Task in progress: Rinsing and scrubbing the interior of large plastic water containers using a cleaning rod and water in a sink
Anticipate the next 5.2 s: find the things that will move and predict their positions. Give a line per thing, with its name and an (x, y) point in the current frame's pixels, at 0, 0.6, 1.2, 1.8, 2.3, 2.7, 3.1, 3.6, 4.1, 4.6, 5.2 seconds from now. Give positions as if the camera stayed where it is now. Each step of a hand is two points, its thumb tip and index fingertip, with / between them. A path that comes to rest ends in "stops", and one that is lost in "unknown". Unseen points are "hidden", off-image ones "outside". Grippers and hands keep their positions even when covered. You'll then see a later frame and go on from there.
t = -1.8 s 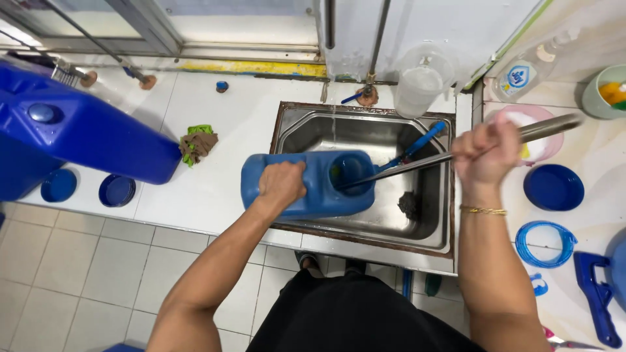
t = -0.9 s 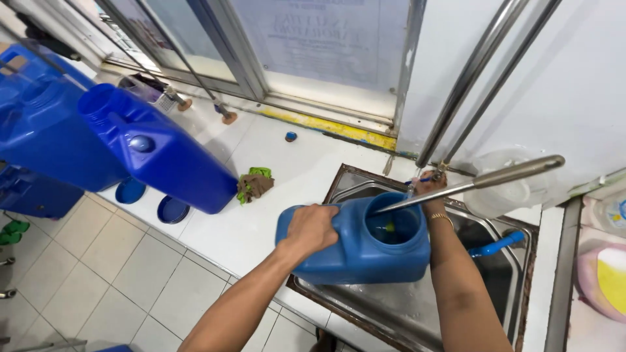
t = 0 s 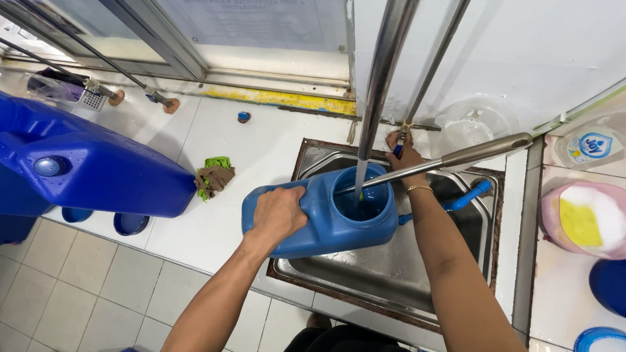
light blue plastic water container: (321, 213) (322, 214) (342, 249) (347, 252) (338, 250) (348, 262) (351, 267) (348, 266) (348, 250) (357, 258) (355, 250)
long metal-handled scrub brush: (430, 166) (430, 166) (465, 246) (435, 252) (506, 287) (555, 325) outside (477, 346) (489, 329) (479, 332) (458, 326)
blue faucet valve lever: (399, 148) (380, 147) (379, 158) stops
left hand: (296, 208)/(297, 212) (297, 215)/(300, 215) (315, 254)/(318, 246) (322, 261)/(324, 248) (322, 249)/(328, 244) (357, 255)/(354, 256) (350, 281)/(345, 271) (369, 318)/(342, 313) (376, 306)/(353, 300) (377, 305)/(356, 302) (368, 294)/(346, 300)
right hand: (385, 152)/(401, 151) (393, 138)/(378, 149) (545, 230)/(510, 261) (503, 222)/(490, 250) (581, 250)/(572, 283) outside/(625, 336) outside outside (554, 344)/outside (481, 288)/(471, 324) (448, 294)/(469, 325)

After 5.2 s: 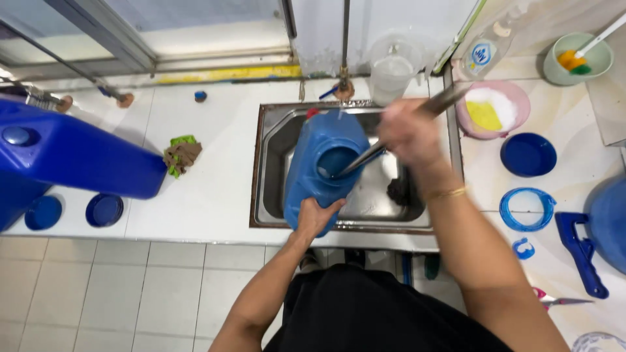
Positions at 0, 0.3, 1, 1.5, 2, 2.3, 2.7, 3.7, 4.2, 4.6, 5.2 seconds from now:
light blue plastic water container: (325, 168) (320, 173) (308, 177) (308, 172) (306, 180) (311, 182) (313, 187) (323, 184) (321, 177) (318, 198) (295, 179)
long metal-handled scrub brush: (391, 137) (347, 144) (366, 133) (377, 121) (331, 146) (391, 151) (412, 176) (404, 189) (406, 163) (442, 157) (454, 152)
left hand: (342, 200)/(326, 213) (341, 196)/(327, 221) (329, 192)/(323, 219) (324, 187)/(319, 212) (322, 194)/(310, 218) (320, 203)/(294, 208) (316, 181)/(292, 199) (325, 183)/(301, 193) (320, 160)/(308, 151) (326, 172)/(309, 175) (327, 165)/(301, 160)
right hand: (380, 115)/(400, 138) (331, 128)/(346, 149) (359, 105)/(369, 129) (376, 88)/(375, 123) (331, 115)/(333, 126) (400, 125)/(410, 146) (438, 176)/(445, 187) (406, 182)/(416, 197) (414, 171)/(420, 163) (485, 117)/(480, 143) (497, 110)/(487, 132)

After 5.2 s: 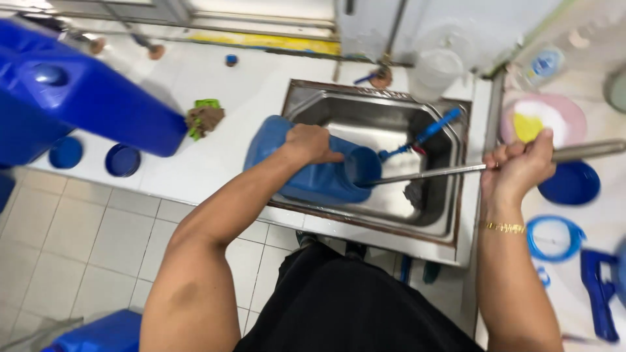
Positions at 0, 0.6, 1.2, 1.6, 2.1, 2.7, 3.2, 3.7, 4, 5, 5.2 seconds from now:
light blue plastic water container: (311, 164) (319, 172) (328, 172) (334, 173) (346, 171) (342, 153) (315, 138) (295, 160) (313, 165) (317, 146) (333, 142)
long metal-handled scrub brush: (484, 166) (533, 174) (542, 191) (542, 213) outside outside stops
large dark blue lid: (569, 183) (569, 183) (569, 183) (569, 183) (569, 183) (564, 174) (440, 178) (377, 177) (382, 173) (379, 182) (379, 182)
left hand: (347, 156)/(320, 146) (360, 163)/(333, 152) (366, 170)/(338, 161) (369, 176)/(344, 162) (372, 162)/(350, 149) (362, 153)/(337, 134) (341, 149)/(319, 120) (357, 178)/(351, 163) (372, 184)/(366, 171) (366, 152)/(353, 148) (352, 145)/(322, 141)
right hand: (544, 131)/(527, 152) (622, 151)/(574, 176) (609, 174)/(573, 194) (612, 215)/(588, 233) outside (541, 190)/(562, 190) (443, 206)/(449, 198) (378, 194)/(382, 186) (372, 190)/(377, 189) (413, 169)/(408, 169) (519, 133)/(515, 128)

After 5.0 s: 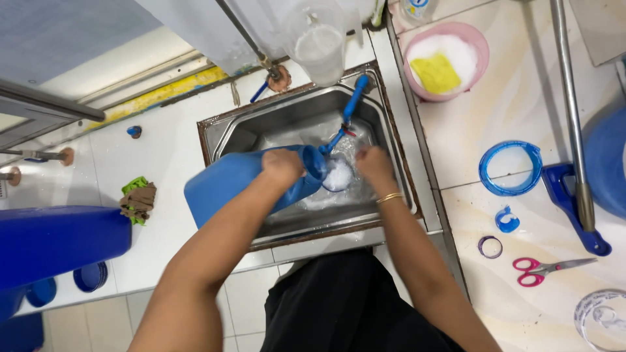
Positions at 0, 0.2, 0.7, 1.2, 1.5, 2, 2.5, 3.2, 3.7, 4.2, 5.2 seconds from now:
light blue plastic water container: (252, 186) (251, 190) (232, 200) (281, 196) (290, 198) (301, 200) (256, 204) (273, 185) (301, 196) (287, 171) (256, 146)
yellow sponge: (435, 73) (435, 71) (450, 77) (323, 114) (298, 140) (324, 134) (370, 111) (442, 74) stops
blue faucet valve lever: (259, 92) (259, 92) (259, 92) (259, 92) (259, 92) (259, 92) (259, 92) (274, 83) (273, 99) (247, 113) hidden
left hand: (302, 167)/(289, 168) (267, 188)/(244, 190) (225, 210)/(214, 223) (208, 208)/(215, 227) (217, 211)/(225, 229) (230, 214)/(238, 231) (221, 207)/(230, 235) (258, 174)/(269, 179) (284, 176)/(296, 178) (256, 146)/(268, 157) (215, 156)/(231, 146)
right hand: (360, 158)/(357, 158) (437, 84)/(432, 79) (463, 67)/(471, 65) (336, 106)/(330, 118) (301, 113)/(308, 131) (338, 124)/(336, 129) (432, 60)/(425, 39) (288, 123)/(264, 100) (278, 128)/(271, 116) (240, 148)/(254, 149) (225, 143)/(243, 139)

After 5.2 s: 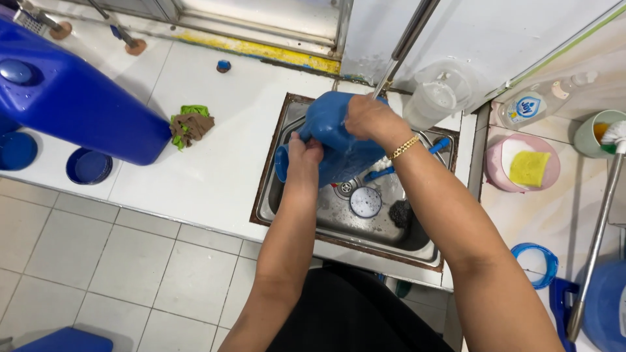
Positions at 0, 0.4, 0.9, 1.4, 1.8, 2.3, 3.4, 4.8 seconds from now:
light blue plastic water container: (333, 140) (338, 137) (346, 167) (333, 171) (334, 153) (338, 167) (330, 166) (325, 163)
left hand: (294, 127)/(308, 128) (292, 128)/(309, 129) (362, 174)/(357, 175) (339, 177)/(328, 165) (315, 161)/(306, 164) (315, 178)/(306, 180) (286, 181)/(283, 171) (305, 164)/(306, 153)
right hand: (348, 123)/(360, 129) (358, 121)/(368, 130) (357, 115)/(366, 114) (351, 118)/(355, 134) (362, 113)/(369, 129) (356, 108)/(361, 127) (353, 109)/(365, 113) (378, 104)/(381, 110)

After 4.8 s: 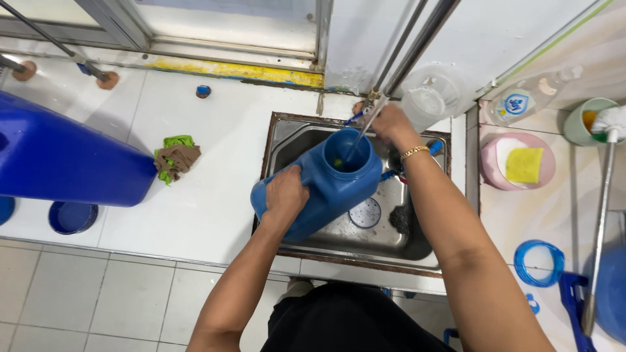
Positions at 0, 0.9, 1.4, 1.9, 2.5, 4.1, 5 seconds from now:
light blue plastic water container: (319, 184) (309, 196) (355, 219) (359, 226) (358, 193) (370, 176) (371, 183)
left hand: (299, 187)/(299, 175) (298, 194)/(287, 181) (319, 186)/(318, 195) (317, 174)/(315, 189) (309, 149)/(310, 160) (304, 138)/(308, 151) (325, 132)/(318, 147)
right hand: (367, 119)/(371, 123) (360, 128)/(354, 126) (423, 179)/(421, 180) (429, 202)/(430, 213) (405, 181)/(425, 185) (411, 173)/(437, 185) (412, 188)/(426, 197)

